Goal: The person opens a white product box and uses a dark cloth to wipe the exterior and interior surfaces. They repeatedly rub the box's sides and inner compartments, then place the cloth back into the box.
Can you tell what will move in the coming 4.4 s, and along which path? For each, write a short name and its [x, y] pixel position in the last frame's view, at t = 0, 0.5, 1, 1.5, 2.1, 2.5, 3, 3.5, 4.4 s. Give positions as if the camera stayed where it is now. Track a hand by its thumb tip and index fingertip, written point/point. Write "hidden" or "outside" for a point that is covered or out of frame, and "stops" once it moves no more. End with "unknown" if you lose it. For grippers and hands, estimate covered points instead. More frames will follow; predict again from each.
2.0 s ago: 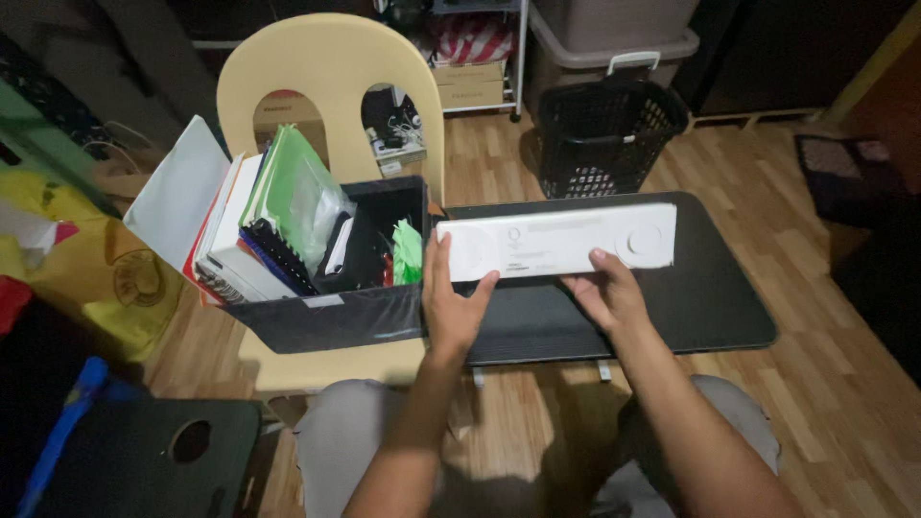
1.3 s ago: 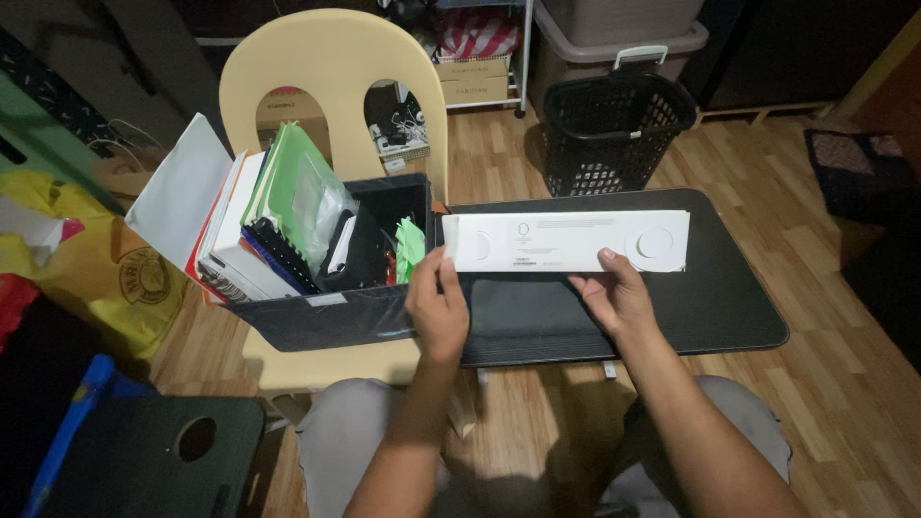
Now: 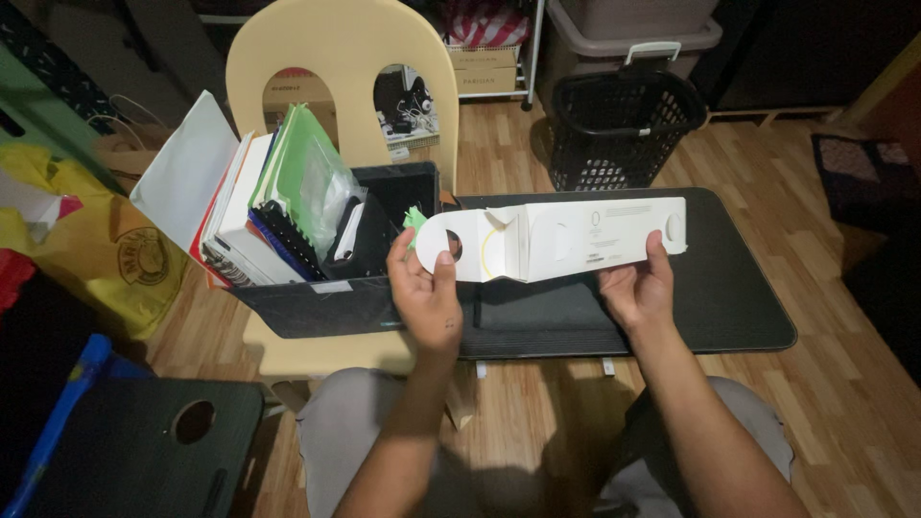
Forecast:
white outer product box with flaps: [590, 237] [592, 235] [600, 238] [578, 239] [528, 237] [525, 235] [521, 230] [519, 233] [512, 241]
left hand: [444, 253]/[412, 227] [466, 275]/[472, 255] [440, 260]/[410, 241] [494, 269]/[483, 258] [434, 253]/[429, 242] [432, 253]/[426, 240] [423, 250]/[422, 238] [412, 251]/[414, 237] [410, 245]/[406, 233]
right hand: [655, 232]/[629, 218] [659, 234]/[629, 214] [666, 232]/[646, 215] [643, 236]/[621, 219] [609, 268]/[632, 216] [617, 263]/[635, 220] [687, 235]/[676, 232] [685, 230]/[680, 224] [640, 270]/[651, 229]

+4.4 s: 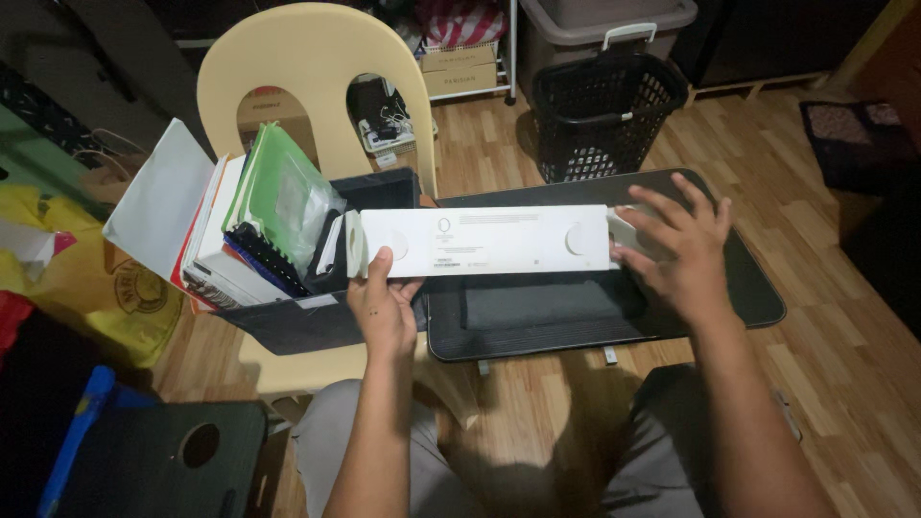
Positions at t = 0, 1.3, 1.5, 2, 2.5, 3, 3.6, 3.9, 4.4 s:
white outer product box with flaps: [485, 240] [557, 247] [559, 248] [553, 248] [559, 238] [566, 248] [559, 259] [558, 257] [580, 241]
left hand: [384, 253]/[381, 241] [448, 207]/[452, 204] [451, 210]/[451, 205] [432, 202]/[452, 197] [436, 197]/[463, 192] [484, 239]/[477, 223] [502, 280]/[468, 239] [504, 284]/[481, 246] [513, 272]/[495, 238]
right hand: [615, 257]/[620, 216] [650, 285]/[652, 258] [646, 287]/[640, 260] [591, 293]/[610, 246] [605, 283]/[596, 274] [546, 338]/[557, 303] [589, 270]/[590, 224] [605, 242]/[608, 222] [667, 211]/[661, 218]

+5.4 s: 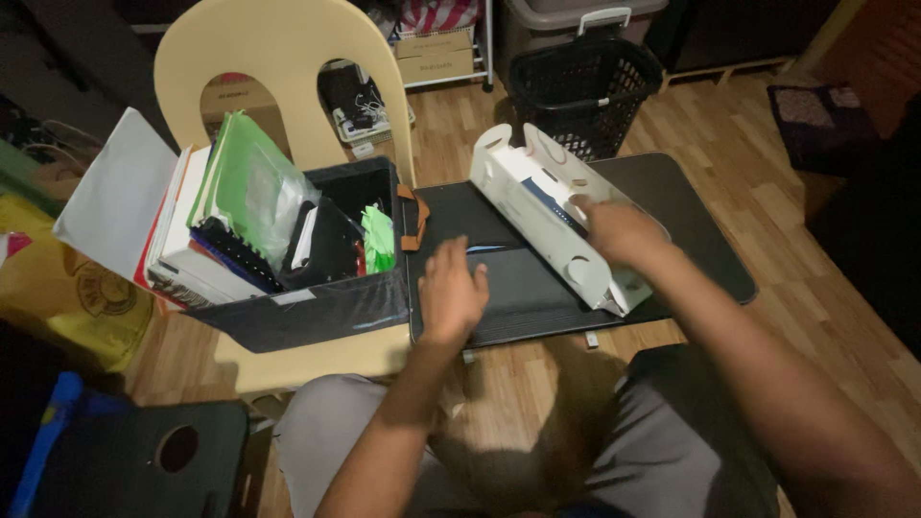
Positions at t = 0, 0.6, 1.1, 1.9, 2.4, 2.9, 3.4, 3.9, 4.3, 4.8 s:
white outer product box with flaps: [558, 230] [538, 214] stops
slim white watch band box: [544, 197] [549, 174] [553, 135] [565, 142] [514, 211] [512, 217] [541, 196] [557, 186] [563, 206] [563, 205]
dark gray cloth: [518, 286] [518, 286] [518, 286] [503, 288] [473, 281] [466, 289] [458, 292] [458, 291] [450, 301] [487, 283]
left hand: [481, 268]/[460, 238] [505, 291]/[462, 247] [503, 290]/[469, 244] [494, 276]/[489, 270] [468, 263]/[470, 244] [443, 269]/[440, 236] [428, 264]/[437, 244] [419, 253]/[409, 237] [452, 246]/[437, 226] [556, 277]/[552, 267]
right hand: [590, 239]/[573, 198] [568, 232]/[582, 186] [573, 207]/[588, 160] [607, 181]/[560, 169] [561, 237]/[507, 235] [538, 253]/[517, 231] [564, 228]/[545, 204] [588, 222]/[561, 197] [592, 236]/[563, 218] [593, 234]/[561, 224]

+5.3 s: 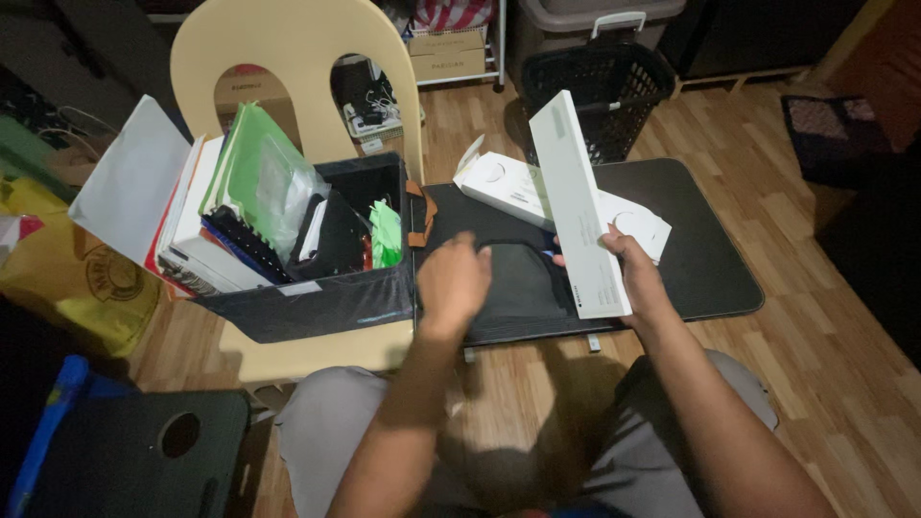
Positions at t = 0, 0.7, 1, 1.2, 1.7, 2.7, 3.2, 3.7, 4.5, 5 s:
slim white watch band box: [580, 204] [565, 189] [509, 226] [507, 246] [506, 239] [565, 214] [557, 222] [563, 216] [536, 230] [520, 253]
dark gray cloth: [515, 281] [484, 234] [452, 190] [461, 199] [390, 187] [474, 262] [479, 262] [486, 271] [453, 210] [479, 198]
left hand: [489, 251]/[474, 247] [463, 215]/[447, 214] [476, 222]/[450, 192] [494, 222]/[461, 176] [363, 172]/[388, 177] [518, 301]/[488, 272] [507, 275]/[504, 262] [485, 266]/[459, 253] [443, 198]/[420, 189] [516, 218]/[489, 173]
right hand: [607, 239]/[579, 221] [601, 224]/[561, 209] [538, 243]/[499, 248] [529, 262]/[493, 273] [541, 258]/[495, 256] [593, 249]/[554, 219] [580, 248]/[545, 229] [588, 247]/[550, 222] [574, 240]/[522, 237] [545, 258]/[506, 266]

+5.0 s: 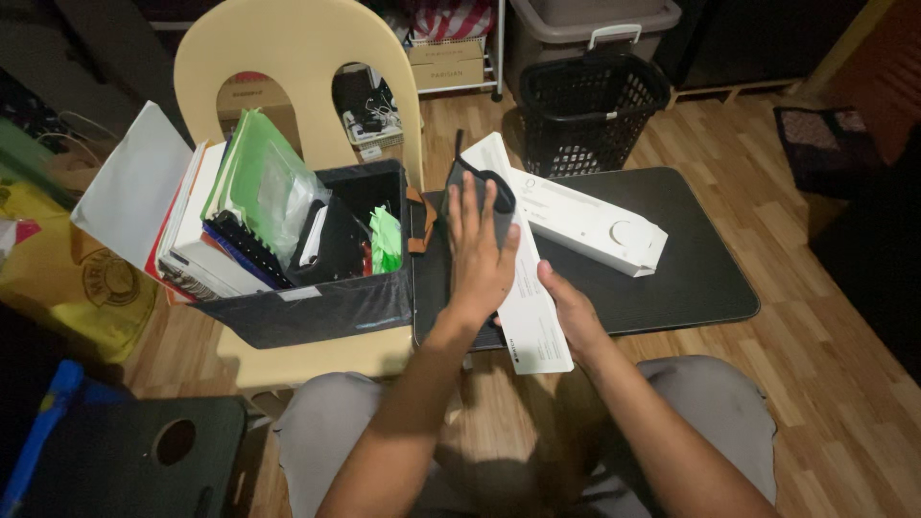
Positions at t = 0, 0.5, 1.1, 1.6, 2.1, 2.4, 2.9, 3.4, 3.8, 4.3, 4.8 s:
slim white watch band box: [520, 259] [524, 251] [546, 267] [542, 270] [535, 283] [536, 287] [534, 294] [534, 298] [538, 302] [538, 307] [534, 313]
dark gray cloth: [479, 204] [510, 234] [544, 264] [546, 257] [532, 232] [524, 224] [510, 212] [502, 202] [496, 196] [499, 184] [491, 185]
left hand: [516, 225]/[490, 180] [561, 278]/[542, 222] [594, 321]/[583, 265] [597, 310]/[584, 254] [593, 278]/[571, 220] [587, 266]/[564, 210] [572, 246]/[553, 195] [563, 230]/[550, 185] [551, 216]/[543, 170] [537, 195]/[532, 158] [517, 180]/[507, 165]
right hand: [545, 265]/[506, 272] [560, 267]/[542, 278] [584, 250]/[557, 244] [590, 253]/[564, 236] [564, 263]/[528, 257] [560, 260]/[523, 259] [554, 263]/[522, 264] [556, 260]/[520, 261] [556, 261]/[511, 268] [556, 259]/[501, 270] [548, 265]/[494, 278]

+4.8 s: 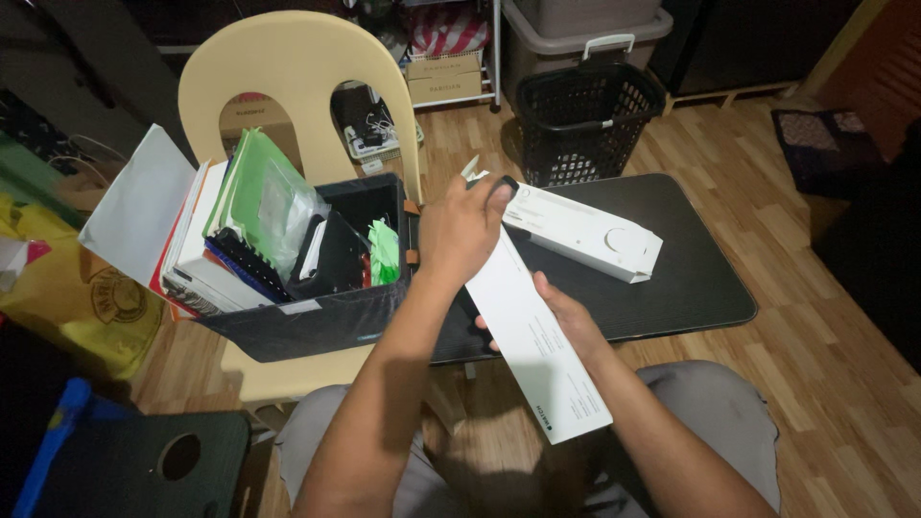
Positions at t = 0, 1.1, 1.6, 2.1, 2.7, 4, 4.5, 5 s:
slim white watch band box: [528, 319] [531, 308] [529, 306] [533, 300] [533, 290] [561, 246] [532, 241] [424, 231]
dark gray cloth: [482, 196] [469, 195] [472, 203] [482, 217] [504, 247] [572, 320] [544, 314] [434, 291]
left hand: [506, 190]/[497, 176] [481, 196]/[456, 168] [511, 225]/[498, 180] [528, 250]/[517, 206] [554, 294]/[544, 243] [617, 383]/[624, 334] [588, 374]/[593, 322] [485, 343]/[477, 290]
right hand: [540, 272]/[488, 286] [548, 264]/[498, 272] [550, 260]/[504, 272] [550, 262]/[516, 268] [557, 253]/[531, 255] [596, 222]/[544, 220] [566, 215]/[514, 216] [455, 217]/[419, 221]

